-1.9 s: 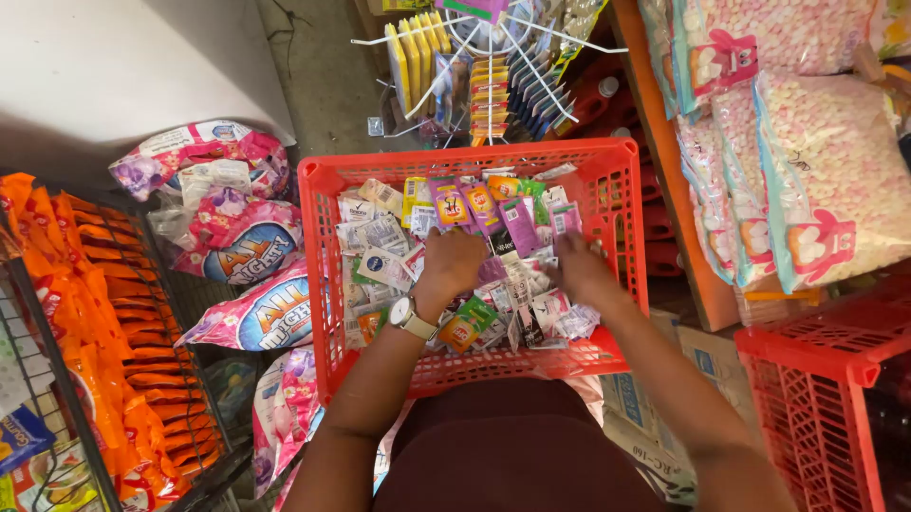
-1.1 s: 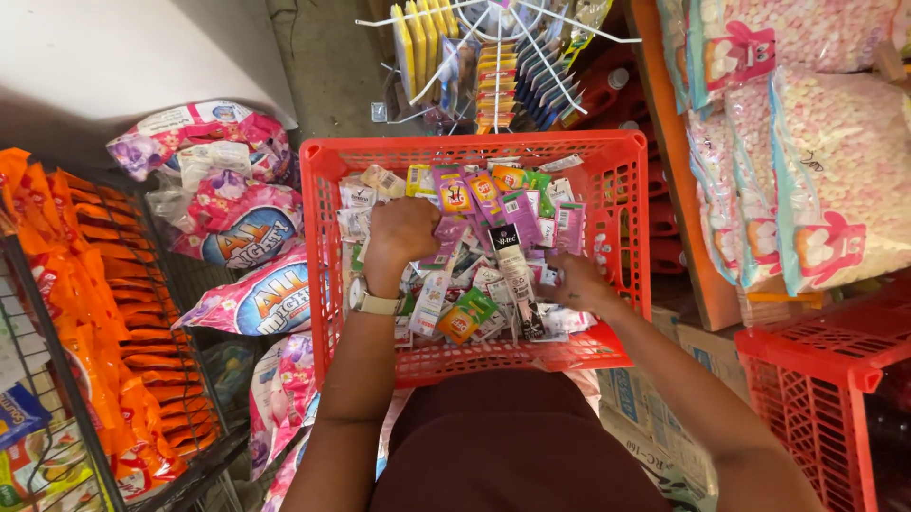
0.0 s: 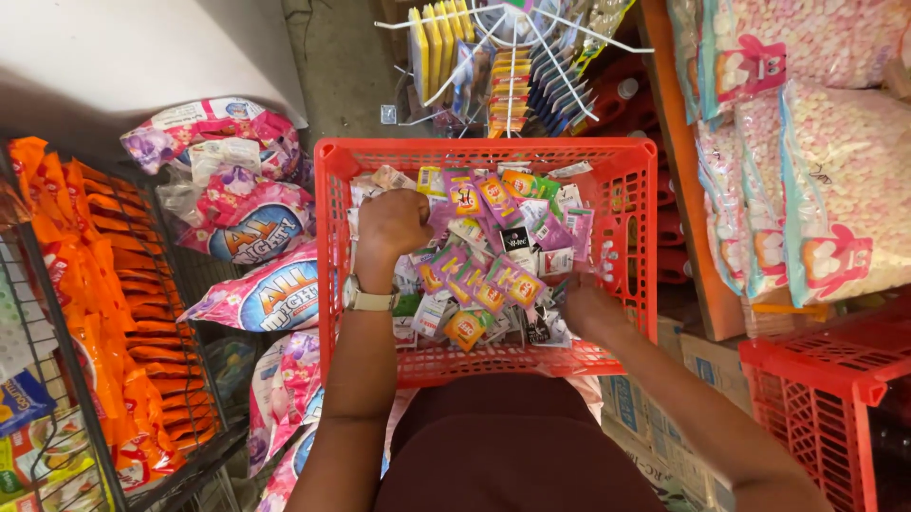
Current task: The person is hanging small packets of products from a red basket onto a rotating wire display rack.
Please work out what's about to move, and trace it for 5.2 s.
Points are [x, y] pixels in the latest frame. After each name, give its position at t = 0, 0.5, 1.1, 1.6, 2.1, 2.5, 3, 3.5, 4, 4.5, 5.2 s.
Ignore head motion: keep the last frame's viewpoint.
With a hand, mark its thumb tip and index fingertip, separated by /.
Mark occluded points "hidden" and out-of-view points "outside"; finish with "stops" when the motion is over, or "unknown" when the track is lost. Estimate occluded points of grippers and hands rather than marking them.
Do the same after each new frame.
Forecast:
purple OFF! sachet: hidden [560, 299] [563, 303] [561, 322] [506, 264] [507, 214] [526, 166] [611, 116] [595, 78] outside outside
left hand: [424, 231]/[420, 227] [424, 237]/[420, 230] [417, 228]/[412, 222] [419, 228]/[413, 223] [435, 214]/[425, 206] [495, 220]/[484, 217] [495, 183]/[483, 180] [553, 128]/[546, 120] [612, 71]/[627, 41] outside outside
right hand: [564, 303]/[573, 278] [564, 313]/[581, 303] [556, 324]/[569, 295] [558, 328]/[560, 306] [531, 277]/[525, 253] [515, 222]/[516, 196] [558, 156]/[553, 146] [641, 131]/[656, 101] [664, 69]/[651, 35] outside outside

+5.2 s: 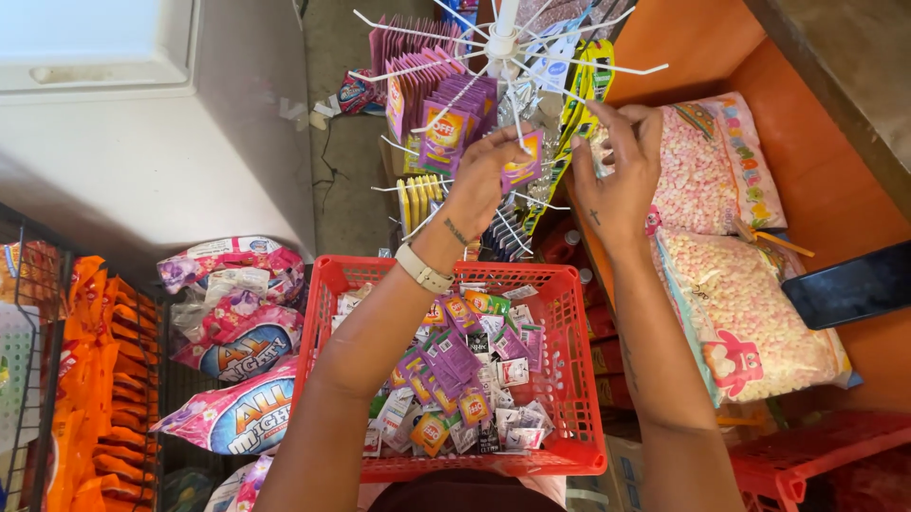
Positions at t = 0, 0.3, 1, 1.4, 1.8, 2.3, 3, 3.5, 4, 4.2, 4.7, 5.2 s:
purple OFF! sachet: [522, 159] [501, 149] [471, 153] stops
purple OFF! sachet: hidden hidden hidden hidden [455, 338] [467, 322] [464, 331] [458, 347] [457, 333] [462, 308] [481, 196] [483, 141]
left hand: [525, 154]/[535, 132] [495, 135]/[507, 128] [500, 121]/[495, 151] [497, 266]/[497, 257] [455, 327]/[452, 311] [461, 340]/[455, 331] [458, 325]/[461, 316] [460, 329]/[454, 330] [450, 317]/[445, 318] [449, 287]/[451, 287] [464, 173]/[457, 166] [483, 164]/[482, 125]
right hand: [580, 141]/[589, 104] [585, 133]/[583, 106] [582, 147]/[588, 111] [492, 306]/[488, 301] [455, 397]/[458, 345] [479, 318]/[476, 313] [478, 315]/[475, 314] [465, 329]/[463, 329] [465, 320]/[465, 320] [476, 289]/[473, 285] [509, 179]/[507, 165] [505, 154]/[507, 125]

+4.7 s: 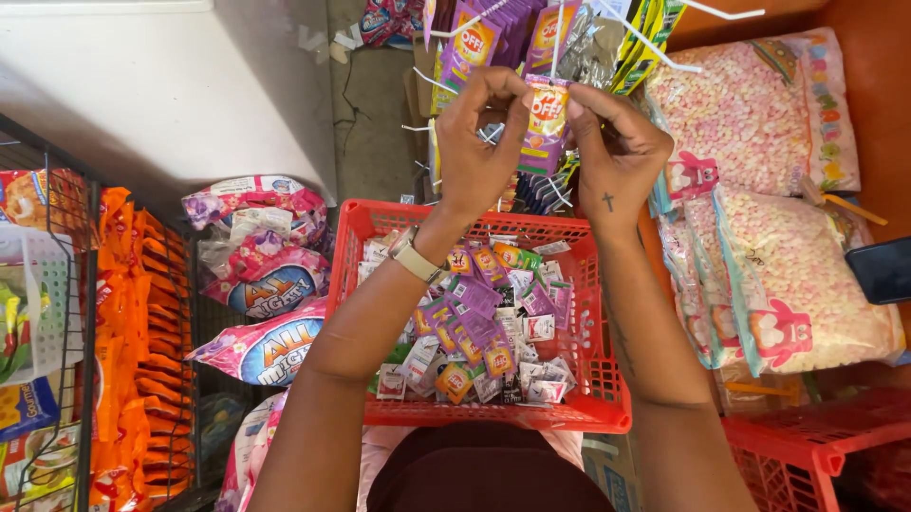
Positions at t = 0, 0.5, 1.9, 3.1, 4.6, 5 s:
purple OFF! sachet: [544, 124] [547, 66] hidden hidden [649, 37] [649, 37]
purple OFF! sachet: hidden hidden [487, 291] [492, 287] [762, 270] outside
left hand: [529, 97]/[522, 90] [544, 94]/[548, 49] [488, 307]/[494, 276] [492, 265]/[487, 269] [742, 269]/[742, 267] [889, 319]/[881, 314]
right hand: [575, 106]/[575, 90] [569, 82]/[575, 47] [503, 298]/[497, 289] [502, 262]/[498, 272] [790, 266]/[780, 263] outside

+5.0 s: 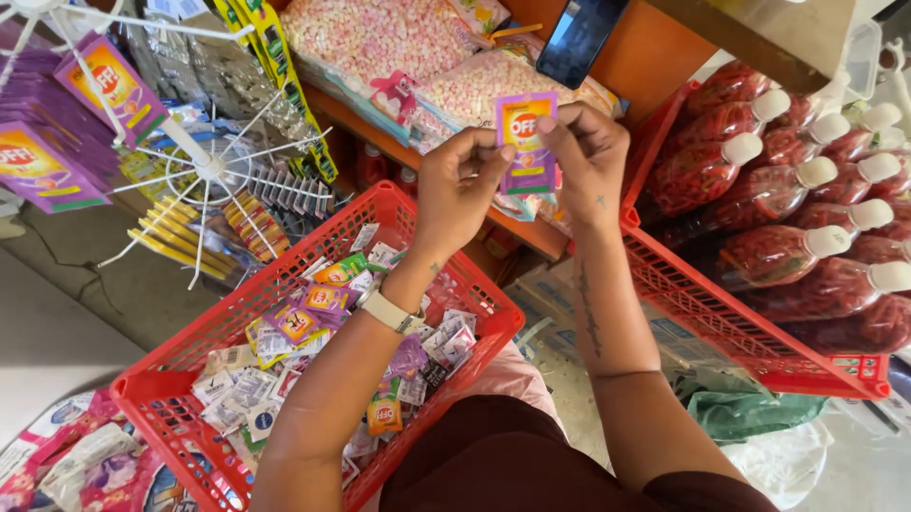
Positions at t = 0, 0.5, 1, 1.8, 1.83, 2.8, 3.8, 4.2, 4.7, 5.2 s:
purple OFF! sachet: [527, 142] [490, 96] [471, 89] [267, 123] [248, 129] [170, 215] hidden hidden hidden hidden
purple OFF! sachet with black mark: [293, 323] [293, 323] [293, 323] [293, 323] [293, 323] [293, 323] [314, 336] [322, 341] [354, 321] [341, 324]
left hand: [511, 151]/[508, 149] [479, 114]/[479, 114] [437, 88]/[437, 89] [245, 66]/[232, 72] [230, 70]/[217, 76] [138, 155]/[132, 154] [269, 293]/[214, 261] [314, 359]/[269, 347] [338, 349]/[301, 334] [293, 350]/[305, 347]
right hand: [544, 122]/[544, 134] [510, 62]/[523, 95] [468, 49]/[462, 58] [307, 77]/[319, 69] [294, 79]/[306, 70] [210, 156]/[186, 129] [299, 283]/[288, 286] [353, 342]/[333, 317] [340, 347]/[318, 306] [339, 353]/[336, 349]

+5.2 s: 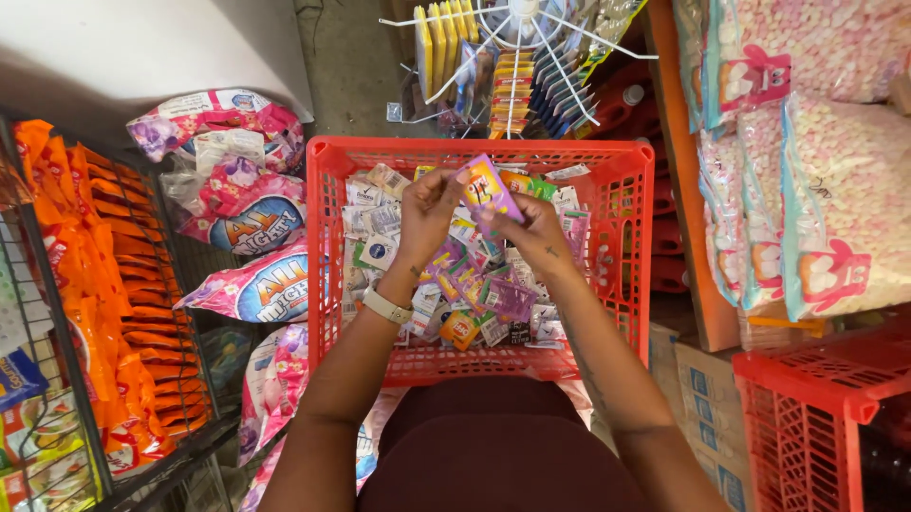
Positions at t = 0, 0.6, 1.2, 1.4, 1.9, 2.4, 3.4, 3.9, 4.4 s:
purple OFF! sachet with black mark: [485, 193] [486, 237] [493, 238] [494, 229] [491, 204] [537, 101] [585, 4] outside outside
left hand: [462, 178]/[469, 184] [479, 216]/[483, 211] [495, 207]/[493, 202] [491, 198]/[492, 196] [476, 185]/[483, 180] [506, 134]/[521, 113] [556, 61]/[569, 4] [558, 33]/outside outside
right hand: [488, 215]/[486, 209] [495, 216]/[492, 228] [500, 210]/[493, 214] [504, 204]/[493, 202] [506, 202]/[502, 205] [548, 128]/[569, 86] [597, 34]/outside outside outside

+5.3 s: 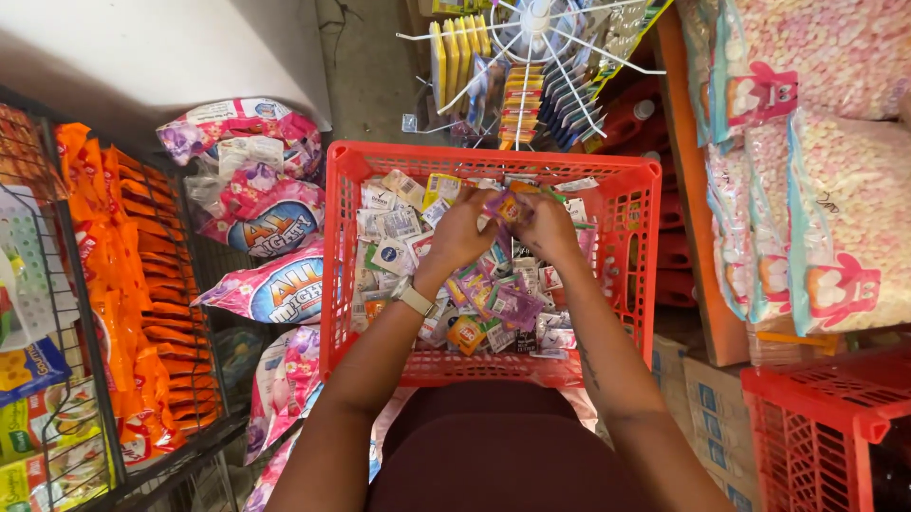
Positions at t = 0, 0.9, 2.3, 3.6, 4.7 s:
purple OFF! sachet: [505, 209] [502, 197] [502, 228] outside outside
left hand: [493, 224]/[497, 192] [486, 189]/[483, 170] [498, 204]/[501, 203] outside outside
right hand: [510, 228]/[512, 200] [506, 200]/[514, 197] [509, 205]/[518, 217] outside outside

